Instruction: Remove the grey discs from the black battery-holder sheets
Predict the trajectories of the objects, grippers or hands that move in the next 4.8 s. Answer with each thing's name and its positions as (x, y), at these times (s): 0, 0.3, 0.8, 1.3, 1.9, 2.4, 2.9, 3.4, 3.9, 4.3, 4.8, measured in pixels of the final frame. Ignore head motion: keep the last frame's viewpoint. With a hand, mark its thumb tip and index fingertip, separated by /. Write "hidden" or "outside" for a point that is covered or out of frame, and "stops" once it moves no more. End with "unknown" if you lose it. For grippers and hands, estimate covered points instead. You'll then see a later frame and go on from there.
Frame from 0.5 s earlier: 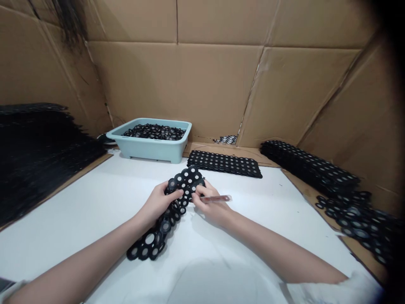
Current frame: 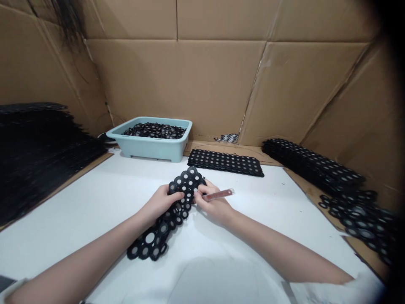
pink craft knife: (214, 195) (216, 196) (220, 193) (220, 191) (221, 190) (219, 193) (219, 192) (221, 188) (221, 185) (221, 187) (216, 191)
left hand: (185, 194)/(185, 197) (185, 195)/(184, 197) (188, 197)/(188, 198) (188, 196)/(189, 195) (189, 198)/(191, 197) (190, 202)/(191, 201) (187, 199)/(191, 191) (189, 200)/(195, 190) stops
right hand: (197, 193)/(203, 204) (196, 193)/(202, 205) (201, 189)/(206, 201) (202, 188)/(205, 200) (203, 185)/(205, 196) (201, 187)/(205, 199) (201, 187)/(206, 198) (202, 184)/(206, 196) (205, 181)/(208, 193) (203, 183)/(207, 195) (198, 189)/(201, 201)

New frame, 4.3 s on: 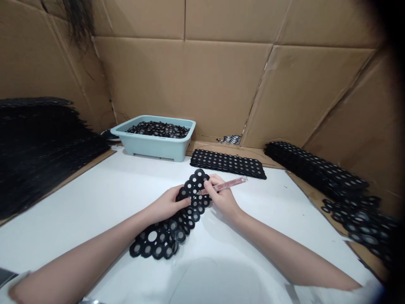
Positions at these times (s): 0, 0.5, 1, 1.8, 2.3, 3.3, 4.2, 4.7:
pink craft knife: (224, 186) (220, 190) (218, 191) (216, 193) (216, 195) (215, 196) (214, 197) (213, 202)
left hand: (192, 198)/(197, 190) (191, 198)/(198, 188) (192, 199)/(197, 190) (192, 199)/(197, 191) (193, 198)/(197, 193) (193, 199)/(196, 194) (193, 199)/(196, 194) (193, 202)/(193, 200)
right hand: (206, 182)/(210, 193) (202, 187)/(204, 199) (200, 190)/(202, 201) (198, 192)/(202, 203) (197, 192)/(203, 203) (197, 194)/(203, 203) (196, 195)/(201, 204) (194, 198)/(201, 205)

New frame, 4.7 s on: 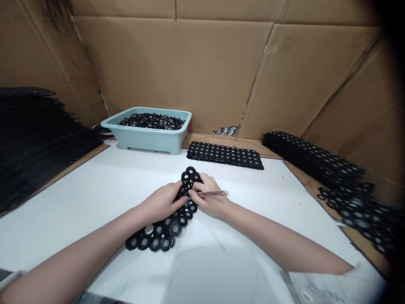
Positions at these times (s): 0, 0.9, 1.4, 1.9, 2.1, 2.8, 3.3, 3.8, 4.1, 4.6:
black perforated battery-holder sheet: (175, 216) (174, 216) (174, 215) (172, 209) (172, 207) (175, 211) (177, 209) (176, 210) (175, 212) (175, 215)
pink craft knife: (210, 194) (210, 193) (211, 192) (216, 183) (217, 182) (211, 203) (216, 194) (220, 174) (217, 182) (215, 190)
left hand: (190, 195)/(189, 193) (189, 195)/(191, 193) (186, 194)/(191, 190) (187, 188)/(187, 190) (186, 187)/(190, 186) (186, 186)/(185, 192) (189, 185)/(190, 188) (185, 178)/(184, 185) (185, 181)/(181, 189) (187, 182)/(186, 190)
right hand: (191, 191)/(198, 198) (191, 191)/(198, 198) (193, 188)/(198, 195) (197, 180)/(202, 192) (199, 179)/(200, 192) (194, 184)/(195, 190) (194, 182)/(198, 192) (198, 174)/(198, 187) (196, 176)/(199, 187) (191, 180)/(195, 189)

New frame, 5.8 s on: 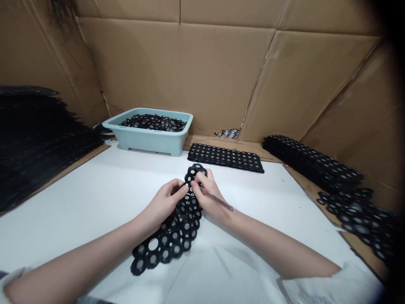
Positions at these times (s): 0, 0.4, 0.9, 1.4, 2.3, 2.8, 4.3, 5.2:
black perforated battery-holder sheet: (177, 220) (169, 222) (170, 222) (171, 222) (173, 222) (175, 221) (177, 227) (174, 227)
pink craft knife: (215, 199) (217, 184) (220, 183) (219, 184) (217, 211) (226, 176) (216, 201) (222, 189)
left hand: (190, 188)/(187, 195) (188, 200)/(188, 193) (190, 204)/(191, 200) (191, 202)/(194, 198) (192, 197)/(194, 197) (187, 183)/(185, 187) (188, 191)/(189, 196) (193, 196)/(191, 196)
right hand: (194, 184)/(195, 190) (194, 186)/(197, 194) (198, 188)/(195, 174) (196, 189)/(194, 173) (194, 190)/(188, 177) (210, 164)/(203, 166) (197, 183)/(192, 177) (202, 182)/(198, 174)

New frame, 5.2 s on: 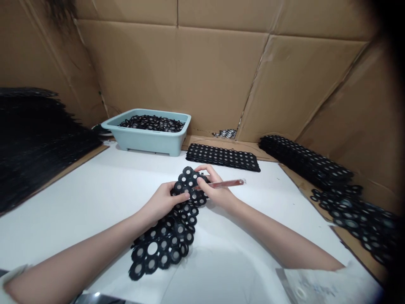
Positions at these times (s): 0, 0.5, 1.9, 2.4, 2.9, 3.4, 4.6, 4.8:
pink craft knife: (220, 185) (221, 185) (218, 194) (219, 177) (218, 177) (218, 187) (215, 188) (215, 189)
left hand: (191, 193)/(190, 193) (192, 194)/(194, 190) (190, 192)/(192, 191) (191, 192)/(193, 190) (190, 193)/(192, 192) (194, 192)/(195, 190) (192, 190)/(194, 185) (192, 191)/(194, 185)
right hand: (200, 178)/(196, 172) (197, 180)/(197, 170) (195, 184)/(193, 178) (199, 175)/(197, 172) (205, 166)/(199, 175) (198, 178)/(197, 180) (191, 188)/(192, 184) (191, 188)/(192, 184)

